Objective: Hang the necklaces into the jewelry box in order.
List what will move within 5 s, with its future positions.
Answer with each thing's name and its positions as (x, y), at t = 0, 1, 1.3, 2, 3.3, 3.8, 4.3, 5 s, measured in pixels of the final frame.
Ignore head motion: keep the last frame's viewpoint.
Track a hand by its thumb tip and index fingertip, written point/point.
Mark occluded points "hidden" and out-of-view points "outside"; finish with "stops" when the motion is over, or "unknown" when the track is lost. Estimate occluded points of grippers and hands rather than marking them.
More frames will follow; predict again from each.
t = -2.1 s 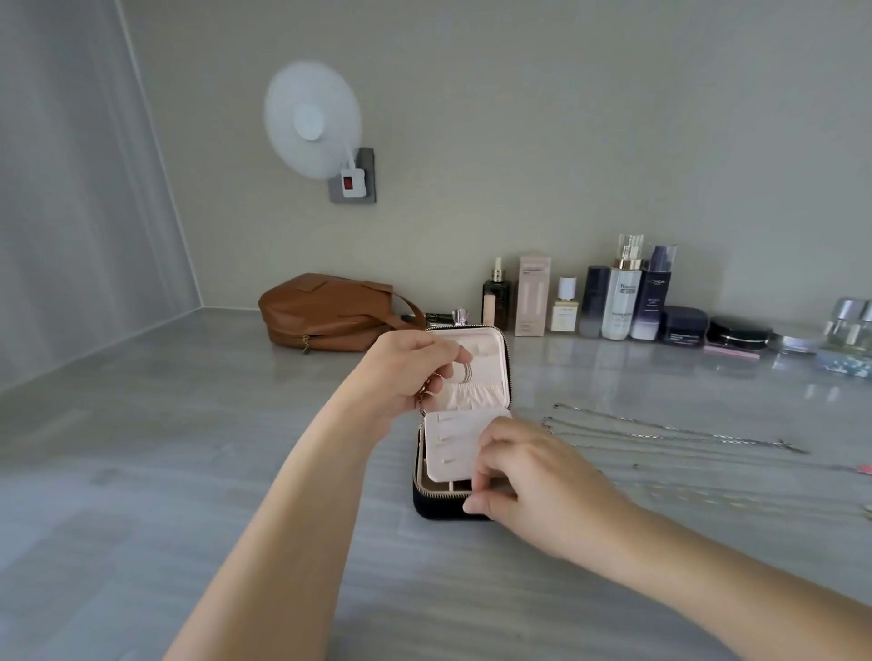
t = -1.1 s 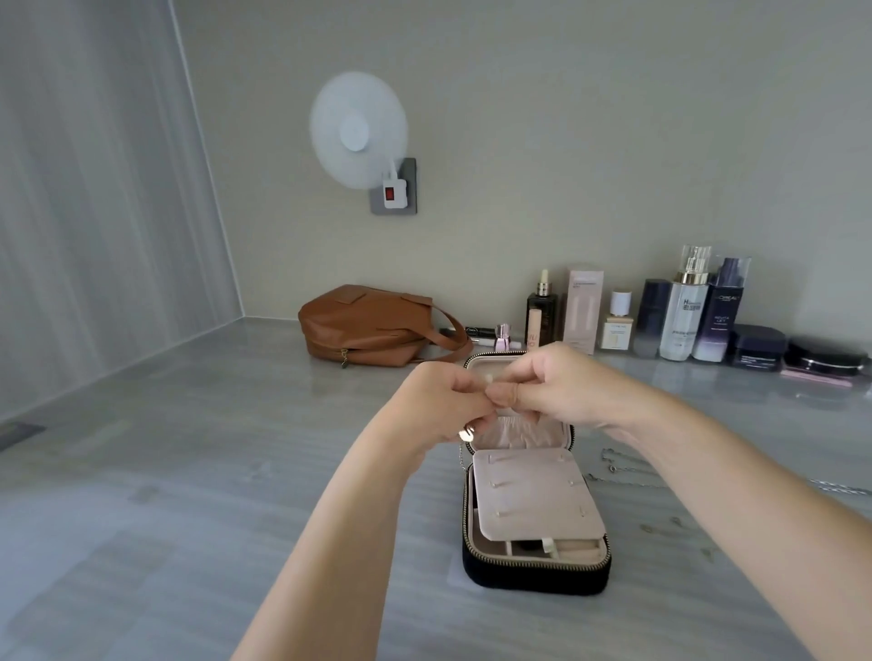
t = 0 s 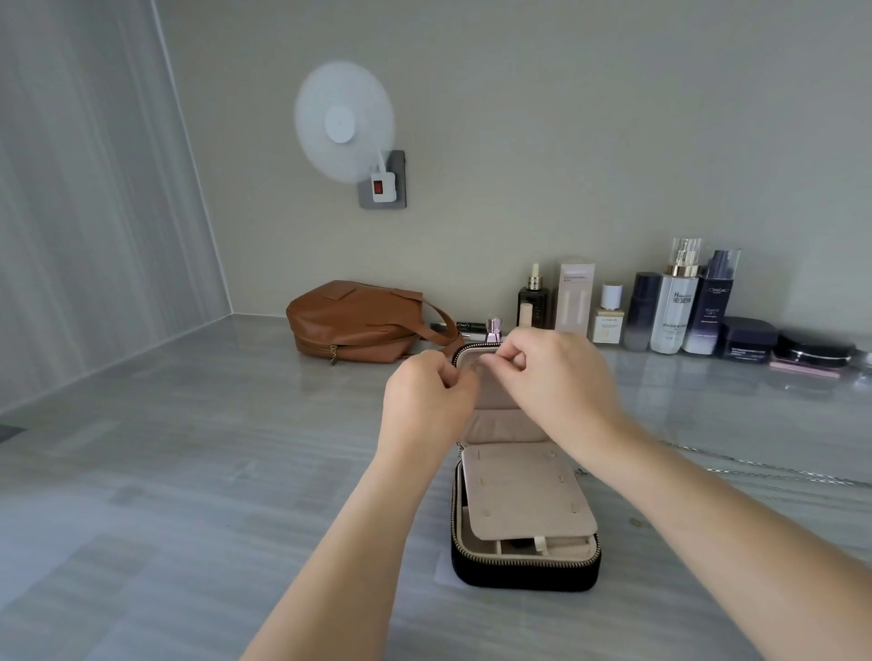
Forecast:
rose gold necklace: (473, 408) (481, 417) hidden hidden (489, 423) stops
thin gold pendant necklace: (702, 553) (702, 553) (702, 553) outside outside (849, 517) (587, 419) (513, 384)
left hand: (466, 364)/(454, 389) (476, 392)/(464, 392) (497, 392)/(477, 375) (613, 421)/(602, 368) (813, 467)/(849, 505) (685, 402)/(734, 457) (562, 400)/(566, 423) (500, 367)/(497, 371)
right hand: (481, 350)/(497, 362) (533, 398)/(552, 415) (713, 490)/(742, 498) (819, 552)/(868, 565) (839, 491)/(841, 478) (722, 360)/(747, 353) (546, 365)/(532, 371) (521, 359)/(523, 364)

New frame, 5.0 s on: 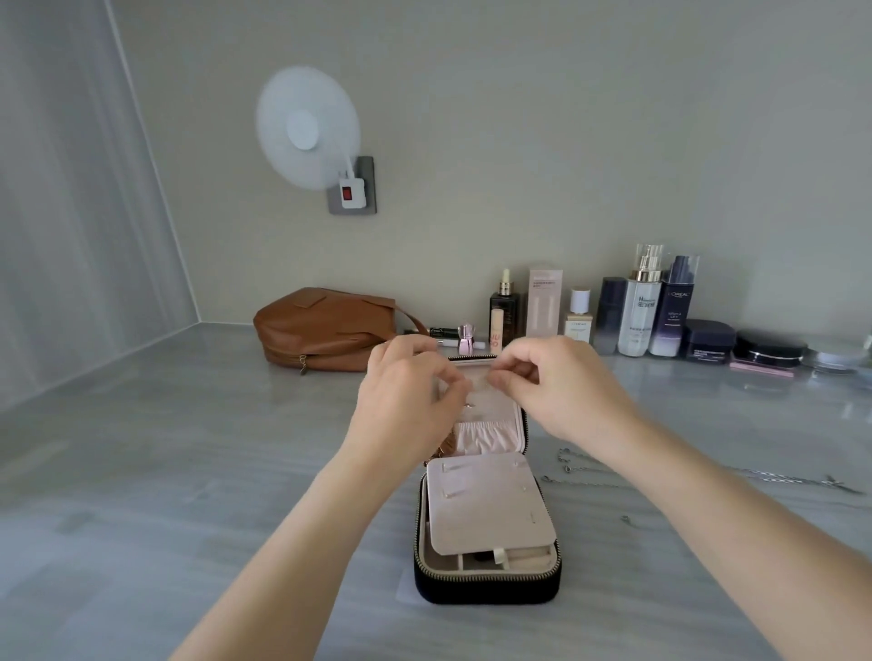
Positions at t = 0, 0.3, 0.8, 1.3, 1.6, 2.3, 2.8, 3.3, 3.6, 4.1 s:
thin gold pendant necklace: (470, 398) (467, 391) (465, 425) (480, 420) (503, 437) stops
thin silver necklace: (644, 525) (644, 525) (644, 525) (644, 525) (644, 525) (726, 531) (731, 534) (656, 508) (649, 514) (657, 462)
left hand: (463, 378)/(462, 381) (455, 378)/(447, 388) (454, 377)/(438, 400) (470, 414)/(452, 406) (473, 404)/(455, 375) (558, 451)/(547, 401) (601, 469)/(611, 450) (642, 472)/(676, 459) (644, 476)/(685, 505) (606, 423)/(635, 451)
right hand: (484, 369)/(486, 374) (477, 364)/(484, 372) (478, 370)/(503, 395) (497, 369)/(544, 409) (659, 442)/(675, 450) (721, 531)/(740, 529) (731, 529)/(749, 541) (650, 486)/(668, 508) (639, 474)/(654, 491) (622, 418)/(629, 441)

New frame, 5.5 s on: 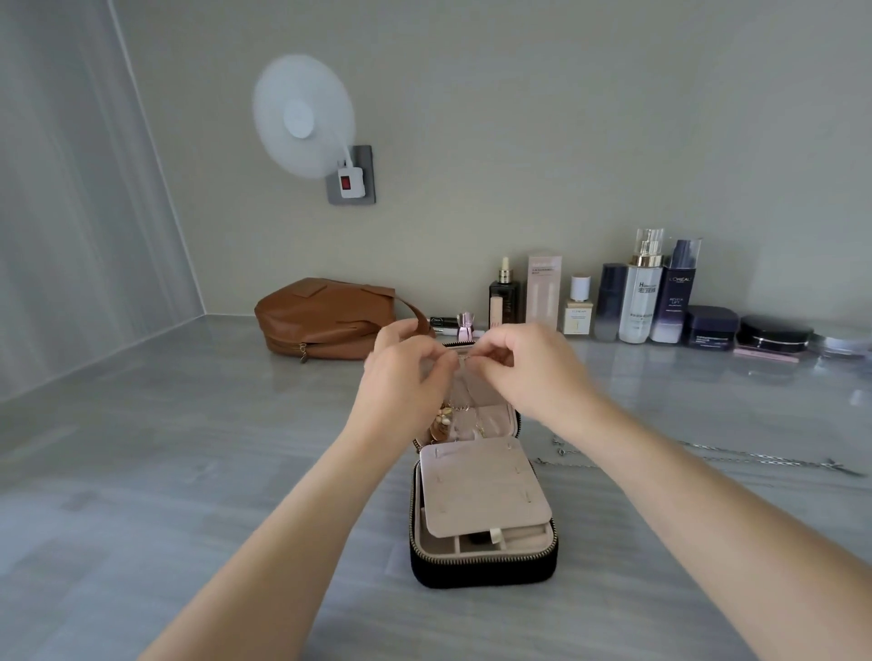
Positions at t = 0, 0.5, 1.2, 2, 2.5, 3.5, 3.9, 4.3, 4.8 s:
thin silver necklace: (465, 388) (468, 387) (466, 405) (485, 408) stops
silver necklace with pink and white pendant: (579, 466) (579, 466) (579, 466) (722, 481) (701, 439) (660, 383) (522, 404) (476, 393) (471, 400)
left hand: (451, 357)/(453, 365) (449, 359)/(425, 398) (460, 395)/(439, 399) (649, 415)/(635, 418) (690, 417)/(711, 414) (634, 373)/(669, 394) (532, 349)/(546, 372) (479, 337)/(478, 346) (464, 349)/(457, 364)
right hand: (465, 359)/(463, 366) (467, 346)/(491, 371) (512, 337)/(544, 363) (699, 462)/(705, 460) (701, 424)/(712, 438) (739, 364)/(739, 358) (528, 360)/(503, 328) (482, 355)/(491, 355) (490, 348)/(500, 367)

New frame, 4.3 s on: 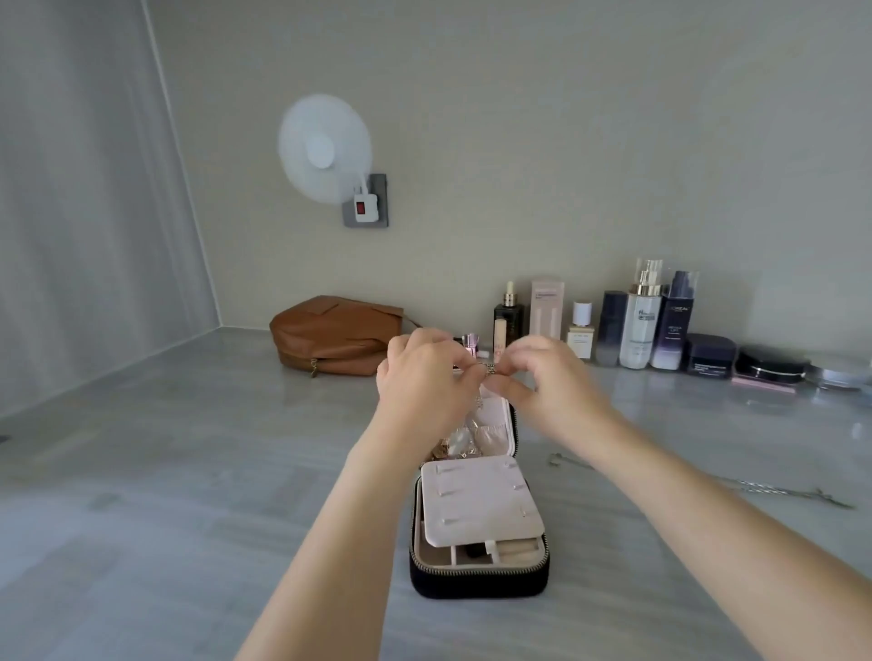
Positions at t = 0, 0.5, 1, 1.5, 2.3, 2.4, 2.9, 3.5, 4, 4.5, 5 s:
silver necklace with pink and white pendant: (476, 413) (472, 419) (472, 424) (480, 427) (491, 438) stops
thick silver chain necklace: (743, 485) (743, 485) (743, 485) (743, 485) (743, 485) (674, 473) (692, 479) (688, 492) (651, 440) (566, 359) (482, 400)
left hand: (480, 360)/(479, 368) (466, 371)/(459, 384) (474, 376)/(448, 394) (477, 391)/(454, 401) (495, 386)/(482, 370) (498, 378)/(481, 358) (571, 410)/(573, 398) (609, 467)/(616, 431) (582, 393)/(598, 389) (529, 362)/(548, 392) (474, 392)/(476, 407)
right hand: (482, 377)/(491, 377) (490, 371)/(500, 388) (494, 369)/(523, 397) (482, 406)/(516, 424) (656, 490)/(659, 451) (654, 487)/(662, 465) (654, 469)/(675, 479) (612, 466)/(618, 472) (599, 399)/(604, 403) (571, 318)/(573, 320) (460, 420)/(449, 379)

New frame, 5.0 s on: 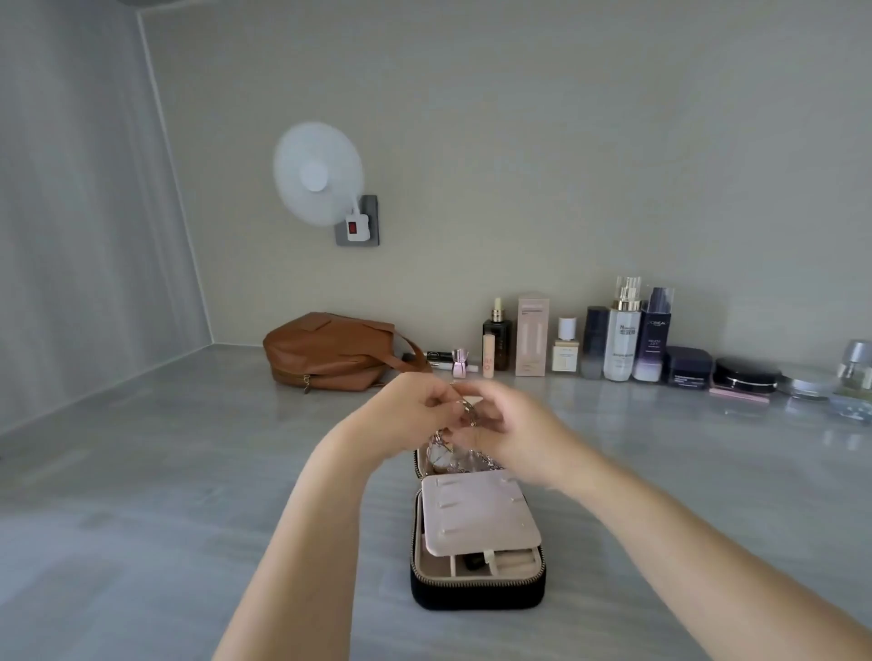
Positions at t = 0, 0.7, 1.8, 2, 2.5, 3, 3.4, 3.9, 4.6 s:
thick silver chain necklace: (467, 413) (420, 409) (421, 408) (423, 409) (432, 422) (430, 424) (432, 431) stops
left hand: (461, 405)/(464, 420) (447, 396)/(431, 405) (429, 409)/(405, 422) (428, 414)/(406, 426) (433, 407)/(407, 425) (423, 392)/(404, 419) (434, 415)/(409, 423) (430, 434)/(410, 411) (455, 478)/(432, 457)
right hand: (449, 433)/(438, 393) (430, 372)/(424, 380) (432, 387)/(440, 394) (432, 388)/(439, 393) (446, 394)/(443, 398) (436, 393)/(457, 409) (451, 408)/(459, 421) (480, 367)/(514, 397) (491, 458)/(495, 455)

